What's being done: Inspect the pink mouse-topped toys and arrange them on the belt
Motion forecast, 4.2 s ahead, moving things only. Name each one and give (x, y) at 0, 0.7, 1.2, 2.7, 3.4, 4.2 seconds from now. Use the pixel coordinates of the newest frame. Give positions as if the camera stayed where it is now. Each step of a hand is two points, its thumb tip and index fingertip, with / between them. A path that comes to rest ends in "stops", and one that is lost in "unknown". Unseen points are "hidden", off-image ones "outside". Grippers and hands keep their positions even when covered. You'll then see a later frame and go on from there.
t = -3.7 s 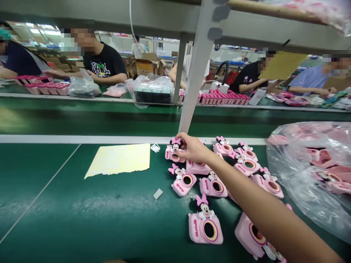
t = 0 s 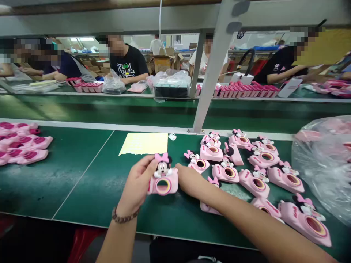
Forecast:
pink mouse-topped toy camera case: (163, 179) (174, 198) (174, 199) (174, 201) stops
small pale green eraser: hidden (174, 175) (178, 171) (175, 176) (170, 177) (181, 180)
left hand: (161, 159)/(163, 158) (168, 183)/(172, 182) (169, 184)/(172, 183) (168, 185)/(171, 184) (169, 188)/(172, 187) (169, 188)/(171, 188)

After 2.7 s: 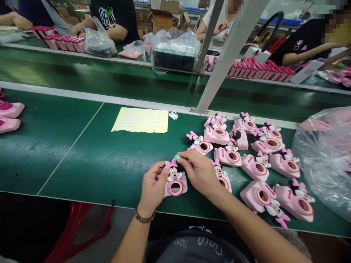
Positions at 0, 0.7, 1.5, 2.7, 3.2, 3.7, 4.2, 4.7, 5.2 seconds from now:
small pale green eraser: (177, 157) (171, 158) (183, 161) (171, 166) (175, 157) (171, 166) (174, 161) (189, 153) (174, 162)
right hand: (182, 160)/(178, 159) (179, 161)/(171, 160) (185, 163)/(182, 158) (177, 164)/(171, 162) (179, 161)/(175, 156) (177, 163)/(171, 162) (177, 163)/(173, 162) (191, 155)/(188, 153) (174, 165)/(174, 163)

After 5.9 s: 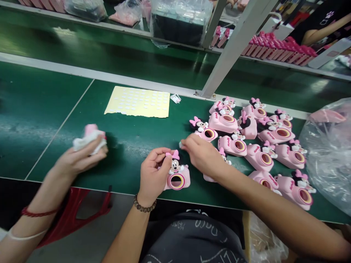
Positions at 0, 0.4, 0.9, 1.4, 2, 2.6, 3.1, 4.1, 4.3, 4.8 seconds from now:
small pale green eraser: (182, 145) (182, 146) (185, 146) (188, 147) (188, 149) (187, 151) (187, 151) (178, 153) (184, 152) (181, 152)
right hand: (184, 148)/(182, 150) (186, 148)/(182, 150) (190, 148)/(183, 153) (190, 147)/(188, 146) (176, 156)/(178, 158) (182, 166)/(174, 158) (182, 167)/(176, 159) (180, 155)/(180, 157) (185, 154)/(186, 156) (181, 155)/(182, 158)

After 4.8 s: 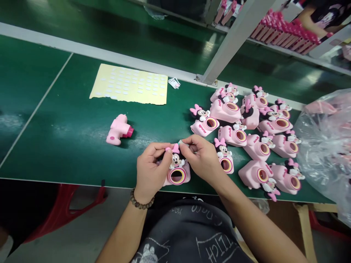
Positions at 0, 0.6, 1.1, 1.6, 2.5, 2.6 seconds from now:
small pale green eraser: (181, 143) (175, 145) (183, 148) (177, 141) (191, 138) (191, 138)
left hand: (171, 149)/(171, 148) (171, 149)/(170, 148) (172, 149)/(169, 148) (171, 152)/(169, 150) (173, 145)/(170, 142) (178, 142)/(174, 138)
right hand: (181, 146)/(182, 149) (177, 146)/(177, 151) (184, 151)/(183, 152) (176, 141)/(178, 147) (218, 170)/(216, 152) (220, 168)/(216, 154)

